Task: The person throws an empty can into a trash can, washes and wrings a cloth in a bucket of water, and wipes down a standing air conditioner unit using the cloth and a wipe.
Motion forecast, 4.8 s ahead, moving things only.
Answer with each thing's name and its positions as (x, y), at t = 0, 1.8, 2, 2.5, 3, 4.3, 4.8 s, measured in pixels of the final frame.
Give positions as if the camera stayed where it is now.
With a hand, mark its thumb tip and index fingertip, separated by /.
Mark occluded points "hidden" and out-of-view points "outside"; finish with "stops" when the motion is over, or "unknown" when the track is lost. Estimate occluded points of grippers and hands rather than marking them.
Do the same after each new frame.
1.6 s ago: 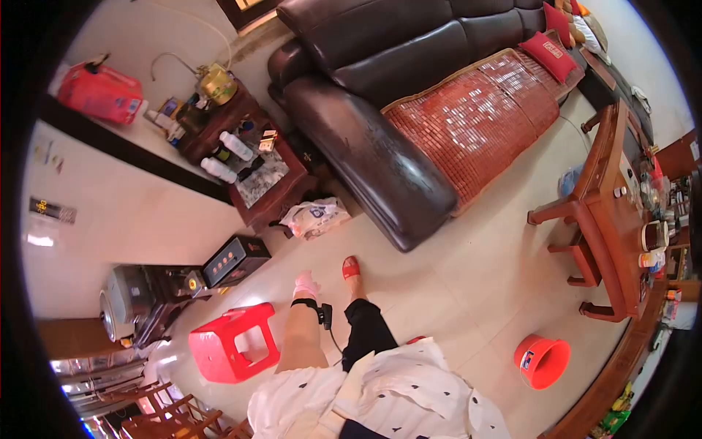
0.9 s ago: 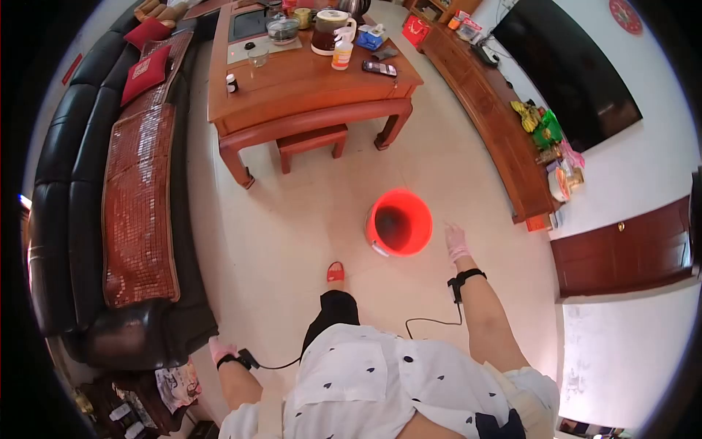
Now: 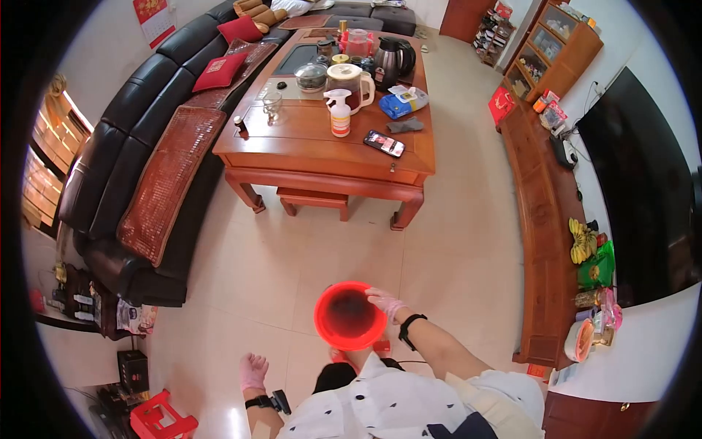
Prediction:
left hand: (248, 350)/(254, 350) (341, 317)/(338, 315) (343, 311)/(343, 313) (327, 310)/(328, 304) (338, 315)/(340, 314) (330, 318)/(333, 318) (321, 311)/(323, 310)
right hand: (368, 296)/(365, 289) (335, 305)/(332, 299) (343, 306)/(336, 297) (329, 310)/(329, 308) (339, 306)/(336, 300) (341, 306)/(336, 300) (335, 303)/(329, 303)

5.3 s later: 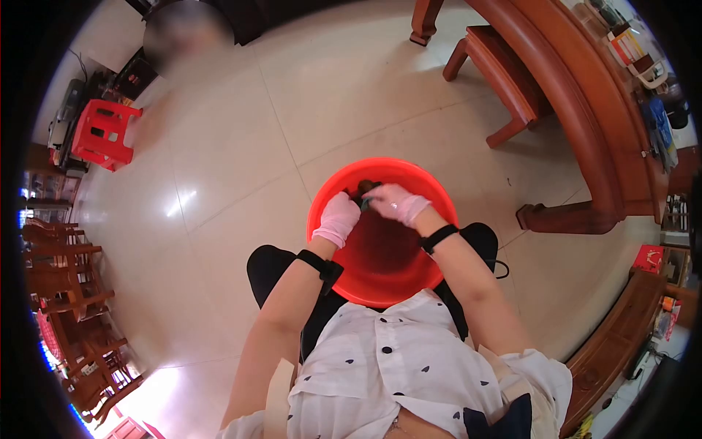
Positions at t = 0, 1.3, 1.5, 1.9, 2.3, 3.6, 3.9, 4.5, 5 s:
teal patterned cloth: (365, 195) (377, 234) (379, 232) (399, 202) (379, 217) hidden hidden hidden hidden
left hand: (351, 197)/(349, 201) (374, 234)/(370, 229) (375, 240)/(371, 227) (389, 210)/(386, 183) (368, 196)/(372, 188) (399, 219)/(402, 227) (398, 237)/(400, 234) (390, 229)/(388, 226) (391, 231)/(390, 230)
right hand: (372, 203)/(369, 199) (378, 231)/(376, 223) (378, 227)/(377, 221) (417, 188)/(412, 194) (391, 198)/(380, 199) (361, 256)/(354, 260) (357, 254)/(358, 247) (346, 262)/(340, 258) (363, 258)/(363, 254)

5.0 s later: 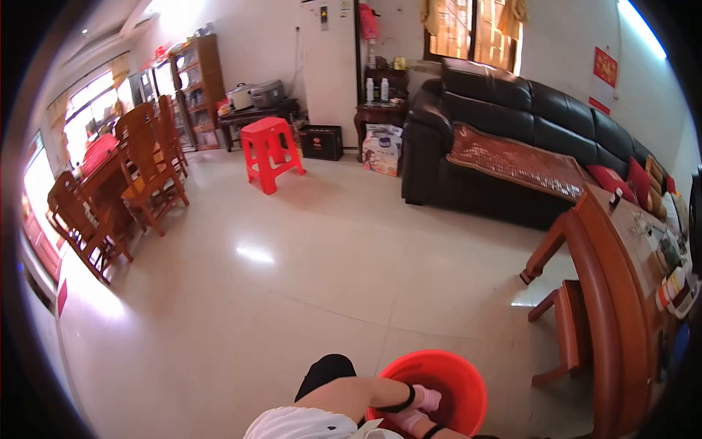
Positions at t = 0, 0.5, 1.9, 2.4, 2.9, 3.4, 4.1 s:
teal patterned cloth: hidden (431, 399) (574, 221) (511, 37) (503, 110) (576, 126) (607, 195)
left hand: (428, 408)/(427, 407) (436, 389)/(438, 385) (479, 177)/(459, 199) (467, 22)/(492, 58) (497, 74)/(507, 83) (579, 105)/(585, 112) (608, 174)/(603, 177)
right hand: (396, 413)/(397, 411) (455, 380)/(443, 389) (633, 127)/(606, 147) (557, 13)/(531, 23) (543, 155)/(533, 159) (590, 145)/(586, 154) unknown

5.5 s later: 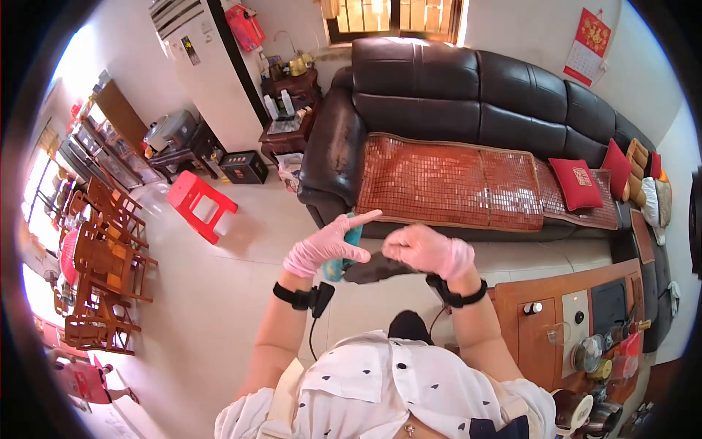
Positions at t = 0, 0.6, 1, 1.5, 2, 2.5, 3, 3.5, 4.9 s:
teal patterned cloth: (342, 247) (364, 163) (331, 148) (320, 134) (299, 134) (301, 165) (284, 171) (296, 173) (211, 127)
dark gray wipe: (378, 268) (328, 153) (307, 143) (296, 136) (276, 146) (274, 162) (260, 169) (268, 170) (193, 155)
brown bamboo seat mat: (450, 183) (450, 183) (450, 183) (450, 183) (450, 183) (433, 179) (430, 164) (432, 175) (411, 144)
left hand: (370, 258)/(378, 215) (313, 139)/(323, 136) (294, 128)/(305, 127) (284, 121)/(294, 120) (273, 131)/(270, 135) (266, 152)/(273, 159) (254, 158)/(258, 165) (261, 158)/(265, 165) (181, 146)/(182, 148)
right hand: (389, 250)/(389, 251) (370, 150)/(357, 155) (339, 140)/(342, 152) (327, 130)/(322, 135) (371, 138)/(371, 136) (378, 138)/(376, 138) (385, 127)/(387, 122) (387, 171)/(392, 162) (225, 120)/(225, 121)

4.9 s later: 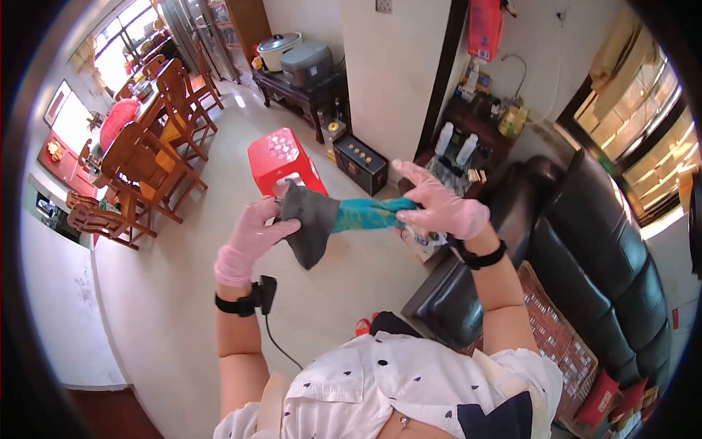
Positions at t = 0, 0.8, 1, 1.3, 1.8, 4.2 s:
teal patterned cloth: (371, 214) (378, 131) (372, 128) (344, 130) (330, 123) outside
dark gray wipe: (308, 221) (259, 152) (268, 175) (284, 160) (249, 189) (247, 56)
red plastic stool: (284, 165) (284, 165) (284, 165) (284, 169) (268, 191) hidden
left hand: (291, 217)/(294, 212) (250, 152)/(256, 147) (266, 166)/(266, 167) (283, 158)/(279, 159) (248, 182)/(248, 182) (240, 51)/(247, 52)
right hand: (404, 215)/(401, 209) (395, 109)/(377, 109) (386, 107)/(374, 107) (361, 112)/(358, 113) (346, 109)/(345, 114) outside

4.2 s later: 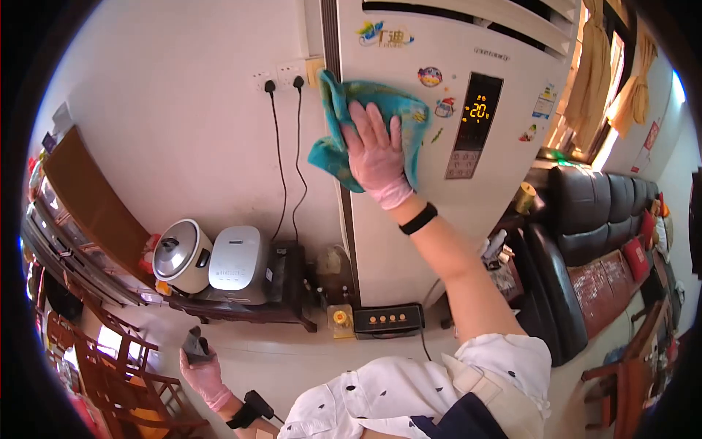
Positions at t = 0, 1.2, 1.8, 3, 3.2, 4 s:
teal patterned cloth: (367, 130) (414, 237) (384, 246) (437, 234) (477, 242) (412, 226)
dark gray wipe: (196, 346) (176, 347) (185, 319) (216, 322) (224, 331) (239, 344)
left hand: (179, 346)/(186, 337) (180, 344)/(172, 334) (180, 323)/(181, 318) (215, 320)/(214, 313) (226, 328)/(228, 320) (222, 339)/(230, 335)
right hand: (350, 152)/(346, 130) (395, 227)/(407, 226) (393, 241)/(401, 231) (434, 221)/(453, 221) (473, 230)/(485, 229) (372, 232)/(384, 216)

